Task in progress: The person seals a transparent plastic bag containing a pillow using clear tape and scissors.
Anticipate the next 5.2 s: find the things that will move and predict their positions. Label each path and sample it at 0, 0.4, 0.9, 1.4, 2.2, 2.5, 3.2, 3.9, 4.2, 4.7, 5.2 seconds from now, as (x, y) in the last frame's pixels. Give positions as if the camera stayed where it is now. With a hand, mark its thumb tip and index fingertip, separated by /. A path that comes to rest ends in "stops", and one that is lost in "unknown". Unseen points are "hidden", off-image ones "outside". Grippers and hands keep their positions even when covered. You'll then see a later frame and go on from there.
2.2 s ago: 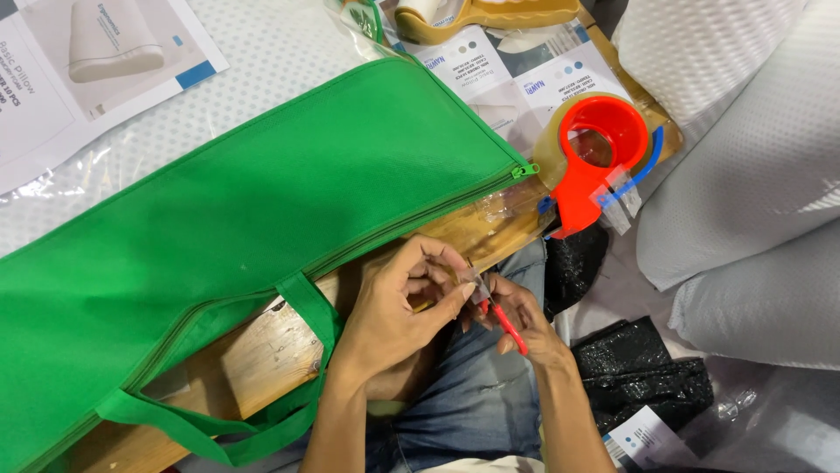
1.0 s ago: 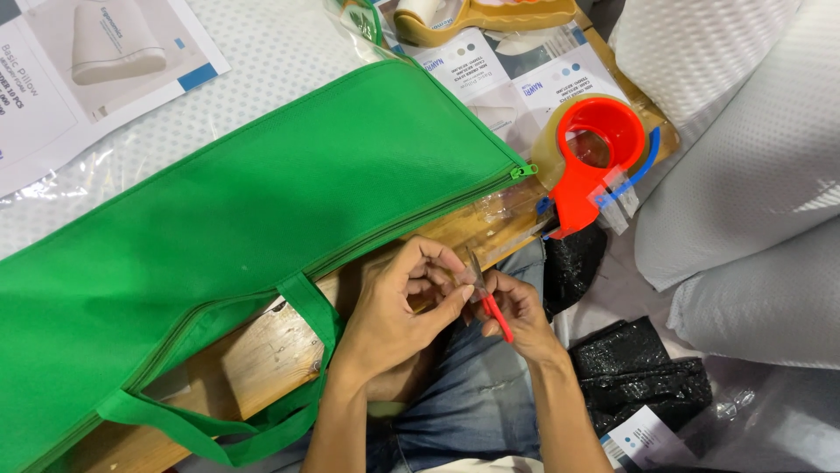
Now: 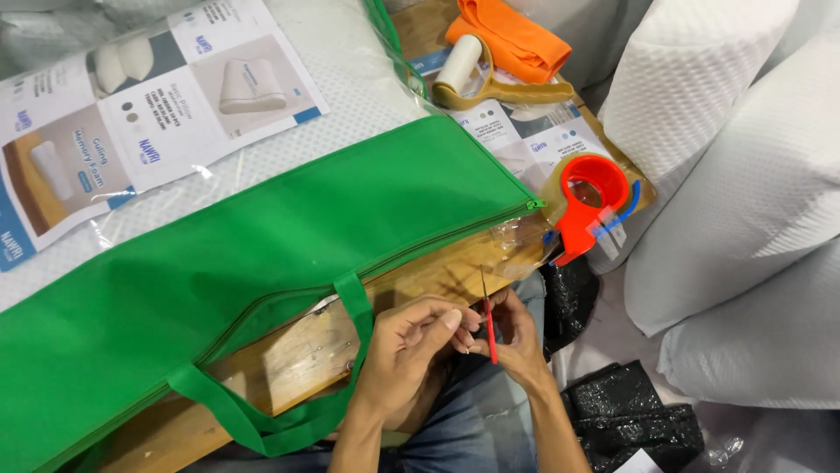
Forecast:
red-handled scissors: (490, 319) (480, 322) (469, 347) (486, 356) (501, 348) (488, 356) (478, 374) (486, 367) (457, 381) (469, 391) (481, 362)
piece of clear tape: (470, 319) (454, 341) (415, 362) (413, 365) (448, 333) (452, 331) (443, 331) stops
left hand: (458, 316)/(476, 325) (461, 340)/(453, 342) (418, 366)/(402, 324) (413, 360)/(424, 350) (439, 354)/(437, 344) (446, 347)/(447, 343) (434, 335)/(436, 327) (440, 343)/(443, 334) (439, 336)/(444, 331) (437, 338)/(440, 332) (444, 345)/(441, 332)
right hand: (468, 345)/(489, 316) (462, 344)/(484, 324) (449, 366)/(470, 345) (460, 378)/(478, 359) (464, 331)/(500, 352) (463, 336)/(498, 364) (457, 341)/(483, 364) (454, 340)/(490, 358) (448, 343)/(475, 375) (450, 358)/(480, 385) (449, 345)/(486, 355)

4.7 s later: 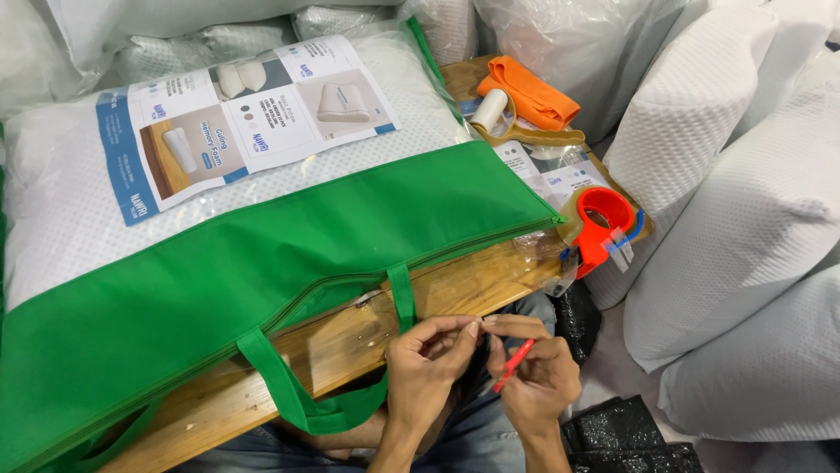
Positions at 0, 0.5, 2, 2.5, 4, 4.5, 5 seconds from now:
red-handled scissors: (509, 368) (516, 348) (568, 364) (593, 359) hidden (621, 399) (615, 398)
piece of clear tape: (483, 321) (482, 321) (500, 324) (514, 340) hidden hidden hidden
left hand: (476, 327)/(477, 324) (482, 333)/(479, 322) (499, 327)/(500, 314) (519, 347)/(515, 331) outside outside (510, 306)/(502, 261)
right hand: (492, 339)/(520, 361) (486, 334)/(521, 341) (531, 340)/(560, 359) (552, 338)/(577, 352) unknown

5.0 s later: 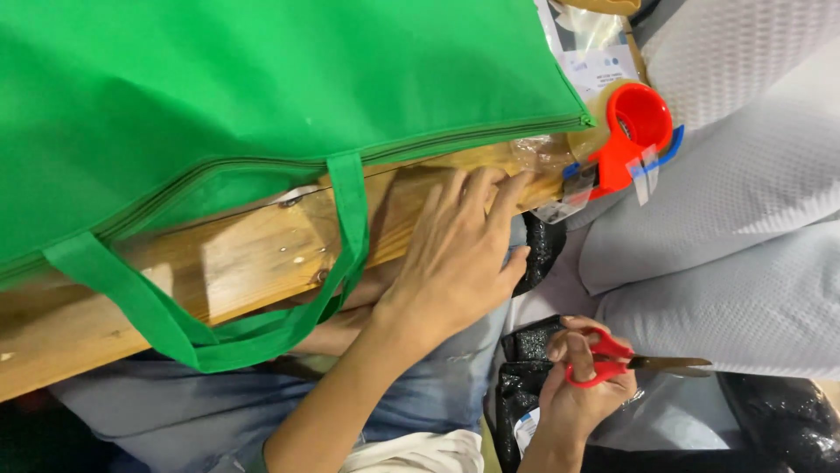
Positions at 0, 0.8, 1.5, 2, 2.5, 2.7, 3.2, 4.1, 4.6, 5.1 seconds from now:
red-handled scissors: (625, 363) (545, 311) (547, 287) (542, 279) (542, 282) (541, 282) (543, 281) (538, 282) stops
left hand: (524, 244)/(528, 182) (562, 229)/(566, 223) (572, 229)/(576, 206) (567, 230)/(572, 211) (566, 232)/(569, 215) (563, 231)/(568, 216) (564, 231)/(567, 215) (567, 233)/(571, 214) (585, 251)/(579, 212) (583, 221)/(577, 212)
right hand: (567, 338)/(563, 347) (536, 343)/(524, 325) (536, 312)/(526, 296) (524, 304)/(529, 293) (521, 303)/(529, 295) (520, 302)/(534, 297) (522, 303)/(540, 302) (511, 299)/(533, 305) (514, 298)/(543, 305) (506, 303)/(530, 308)

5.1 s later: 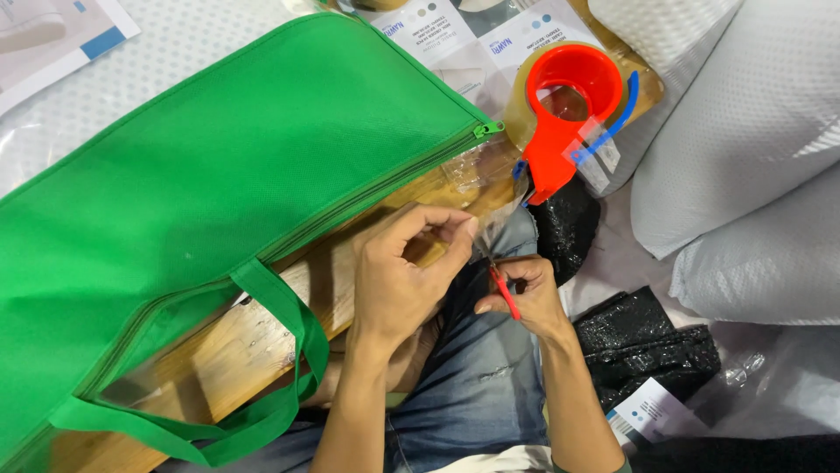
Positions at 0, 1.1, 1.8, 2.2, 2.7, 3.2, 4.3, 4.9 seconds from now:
piece of clear tape: (479, 235) (475, 246) (481, 246) (480, 249) stops
left hand: (481, 226)/(472, 219) (482, 231)/(482, 220) (489, 260)/(467, 223) (480, 251)/(476, 223) stops
right hand: (474, 309)/(503, 306) (477, 321)/(501, 306) (476, 321)/(498, 304) (480, 322)/(498, 306) (479, 320)/(491, 305) (468, 310)/(484, 297) (465, 301)/(491, 295) (464, 294)/(495, 296)

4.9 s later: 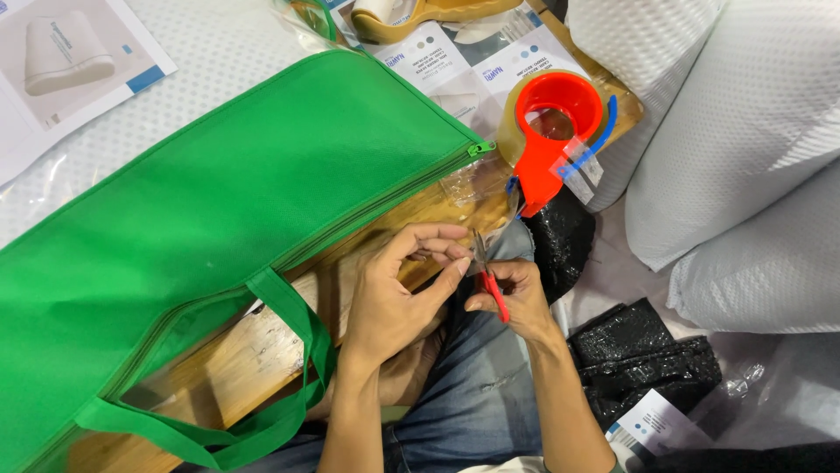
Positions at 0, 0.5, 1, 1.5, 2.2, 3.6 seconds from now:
red-handled scissors: (490, 276) (490, 275) (477, 285) (464, 294) (372, 253) (330, 277)
piece of clear tape: (471, 259) (468, 262) (453, 273) (388, 274) (379, 282) (488, 355)
left hand: (469, 261)/(466, 231) (466, 268)/(464, 237) (448, 275)/(432, 225) (388, 285)/(386, 279) (366, 298)/(356, 292) (492, 352)/(473, 339)
right hand: (461, 302)/(491, 304) (464, 300)/(492, 305) (452, 319)/(479, 299) (460, 315)/(503, 322) (397, 257)/(409, 245) (491, 356)/(489, 353)

